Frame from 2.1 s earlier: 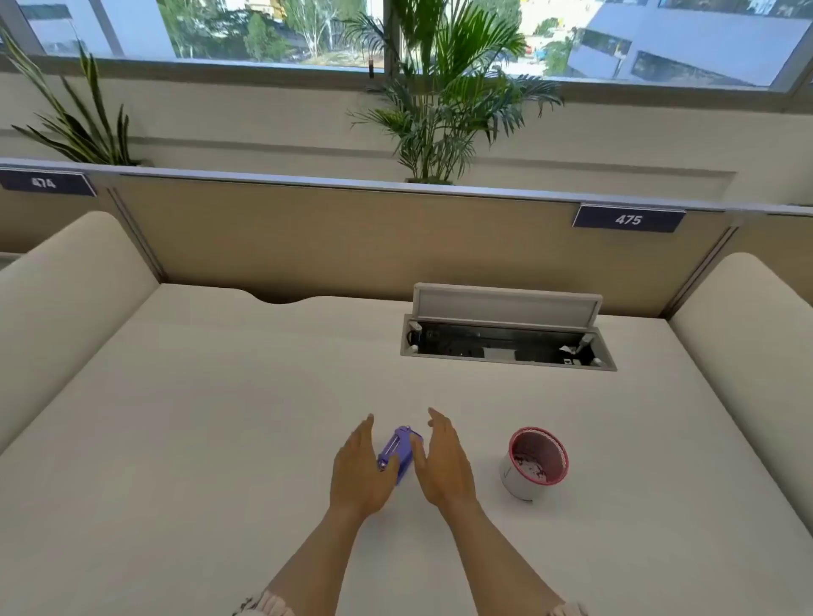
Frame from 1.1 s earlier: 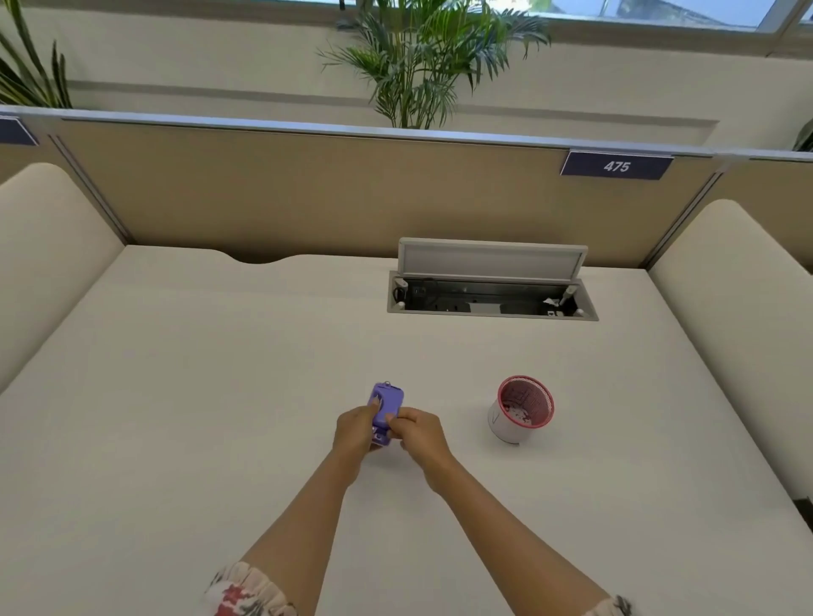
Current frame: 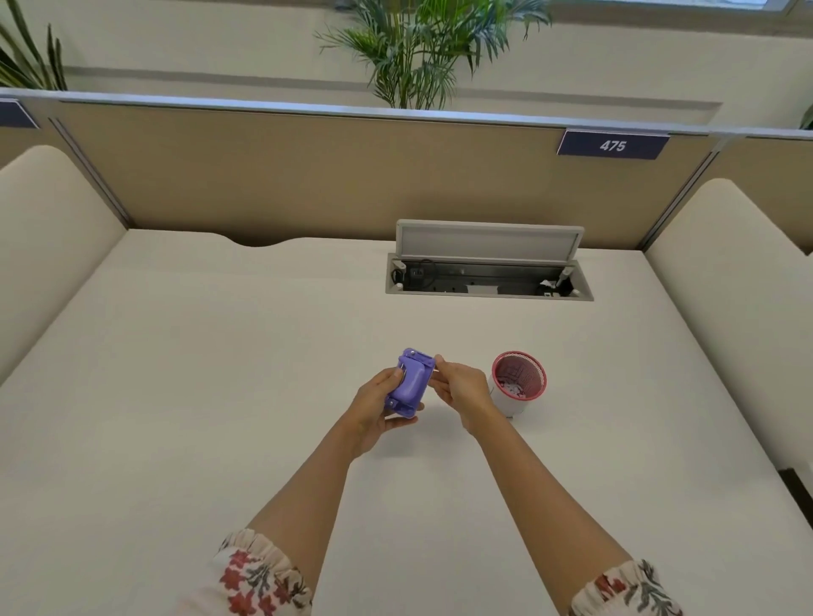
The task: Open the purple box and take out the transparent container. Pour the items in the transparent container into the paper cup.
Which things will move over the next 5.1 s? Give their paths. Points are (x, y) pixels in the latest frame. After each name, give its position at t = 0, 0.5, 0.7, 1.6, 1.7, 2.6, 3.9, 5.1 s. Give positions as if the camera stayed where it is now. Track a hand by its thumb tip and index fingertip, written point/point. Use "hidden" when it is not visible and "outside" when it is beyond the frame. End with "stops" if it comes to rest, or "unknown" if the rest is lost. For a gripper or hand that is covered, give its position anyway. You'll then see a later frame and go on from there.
purple hole-punch box: (410, 382) (406, 389) (403, 390) (417, 356) (418, 354) (420, 349) (450, 390) (453, 387)
transparent plastic container: hidden hidden hidden hidden hidden (410, 385) (392, 375) (437, 376)
left hand: (402, 371)/(413, 375) (386, 358)/(408, 371) (385, 357)/(406, 373) (399, 358)/(421, 360) (398, 357)/(420, 358) (396, 356)/(421, 356) (370, 373)/(392, 377) (414, 367)/(435, 378)
right hand: (441, 356)/(432, 367) (410, 383)/(408, 383) (407, 385)/(404, 386) (423, 351)/(417, 355) (421, 347)/(416, 351) (429, 340)/(429, 343) (435, 400)/(441, 408) (469, 363)/(461, 363)

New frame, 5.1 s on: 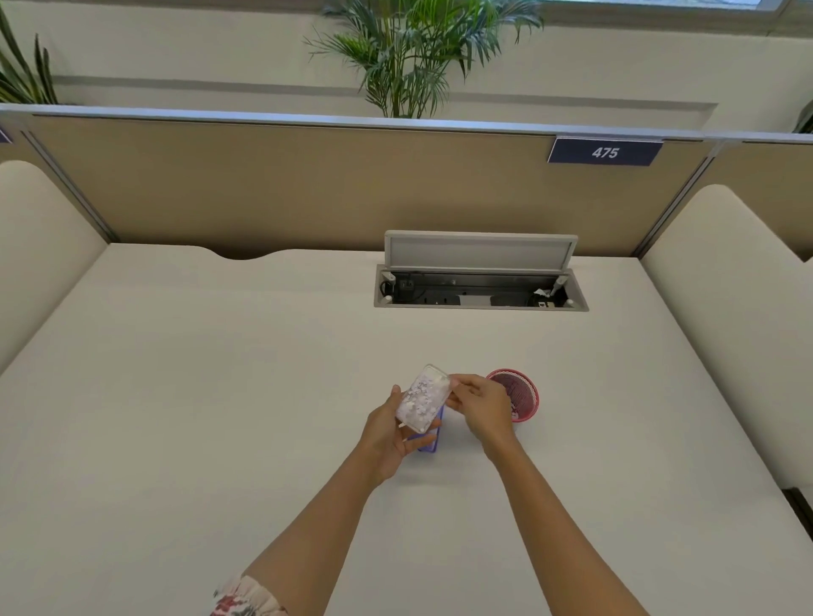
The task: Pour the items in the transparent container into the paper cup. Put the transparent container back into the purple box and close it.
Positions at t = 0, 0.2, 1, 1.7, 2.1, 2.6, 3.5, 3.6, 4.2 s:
purple hole-punch box: (431, 433) (431, 433) (431, 433) (431, 433) (431, 433) (431, 433) (431, 433) (431, 433) (419, 420)
transparent plastic container: (424, 398) (471, 378) (515, 393) (514, 402) (516, 394) (515, 402) (514, 385) (493, 384) (381, 397)
left hand: (400, 389)/(422, 400) (423, 383)/(443, 390) (490, 450)/(496, 401) (491, 451)/(496, 403) (490, 449)/(496, 403) (490, 449)/(496, 403) (459, 387)/(452, 360) (451, 374)/(444, 356) (373, 386)/(377, 393)
right hand: (457, 384)/(449, 383) (506, 373)/(500, 368) (539, 388)/(535, 384) (541, 404)/(539, 395) (545, 406)/(543, 396) (546, 406)/(542, 398) (544, 398)/(549, 393) (528, 385)/(531, 382) (411, 414)/(438, 401)

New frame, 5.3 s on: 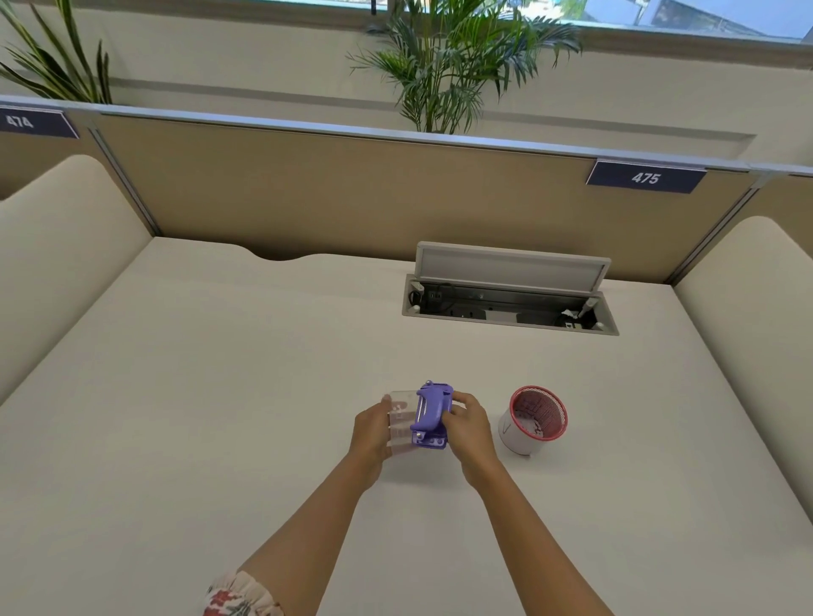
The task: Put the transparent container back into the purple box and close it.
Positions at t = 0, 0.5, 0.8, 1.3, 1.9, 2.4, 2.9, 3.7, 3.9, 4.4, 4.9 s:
purple hole-punch box: (432, 415) (440, 426) (444, 457) (449, 468) (449, 476) stops
transparent plastic container: (403, 419) (402, 420) (394, 416) (405, 425) (466, 422) (541, 413) (561, 424) (541, 401) (542, 401) (563, 408) (555, 399)
left hand: (388, 403)/(408, 408) (395, 414)/(405, 407) (385, 410)/(393, 406) (395, 418)/(406, 413) (455, 415)/(462, 413) (538, 400)/(537, 406) (544, 401)/(546, 410) (513, 401)/(511, 393) (513, 402)/(514, 396) stops
right hand: (437, 412)/(440, 396) (454, 417)/(453, 398) (459, 445)/(452, 432) (470, 459)/(459, 450) (477, 413)/(474, 412) (555, 403)/(555, 403) (576, 417)/(573, 411) (559, 403)/(542, 388) (557, 408)/(542, 389) (581, 400)/(582, 393) (561, 405)/(557, 392)

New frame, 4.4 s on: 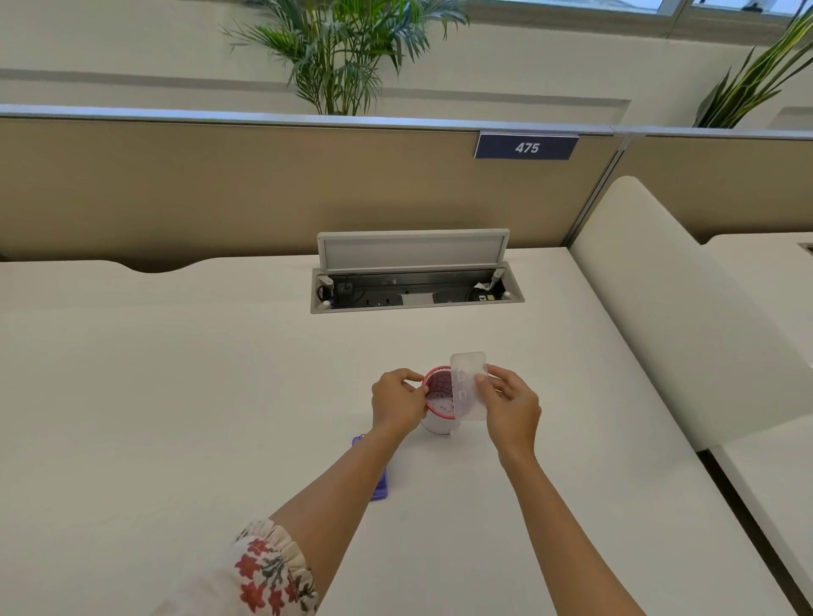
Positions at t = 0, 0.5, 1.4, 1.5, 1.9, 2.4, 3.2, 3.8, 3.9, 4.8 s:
purple hole-punch box: (375, 472) (375, 472) (375, 472) (375, 472) (375, 472) (375, 472) (349, 415) (339, 427) (339, 427) (337, 440)
transparent plastic container: (469, 385) (458, 378) (471, 380) (467, 381) (416, 389) (323, 400) (318, 435) hidden hidden hidden
left hand: (423, 388)/(423, 384) (424, 393)/(426, 385) (425, 389)/(428, 387) (425, 384)/(427, 387) (407, 374)/(410, 397) (314, 398)/(324, 393) (311, 425)/(326, 421) (323, 412)/(341, 416) (323, 412)/(342, 415) (320, 411)/(349, 417)
right hand: (483, 374)/(485, 367) (464, 383)/(459, 371) (484, 369)/(491, 364) (479, 373)/(489, 367) (424, 382)/(435, 377) (364, 432)/(380, 426) (358, 411)/(356, 412) (344, 419)/(342, 419) (344, 419)/(343, 418) (350, 415)/(341, 425)

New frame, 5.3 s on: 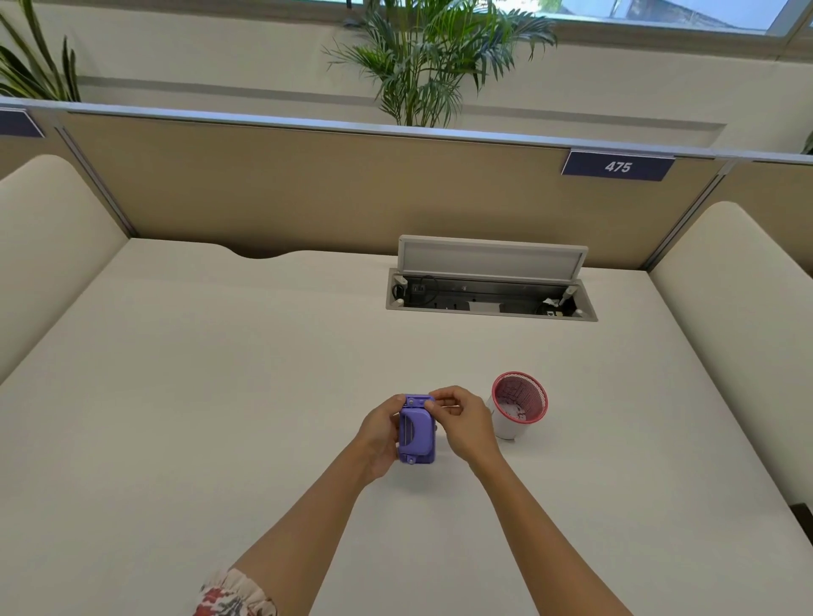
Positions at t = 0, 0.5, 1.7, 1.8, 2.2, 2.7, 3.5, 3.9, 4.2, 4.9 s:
purple hole-punch box: (417, 429) (414, 419) (408, 399) (408, 398) (404, 395) (385, 387) (371, 350) (362, 339) stops
left hand: (403, 401)/(423, 406) (401, 394)/(418, 400) (392, 382)/(401, 380) (391, 384)/(400, 379) (404, 405)/(398, 378) (385, 392)/(381, 368) (344, 366)/(348, 355) (345, 351)/(339, 336) (336, 368)/(337, 338) (340, 371)/(340, 342)
right hand: (429, 403)/(431, 400) (429, 432)/(429, 418) (402, 433)/(418, 407) (404, 432)/(419, 405) (402, 425)/(416, 399) (406, 398)/(396, 387) (362, 363)/(364, 353) (356, 345)/(354, 350) (358, 348)/(350, 359) (374, 362)/(389, 340)

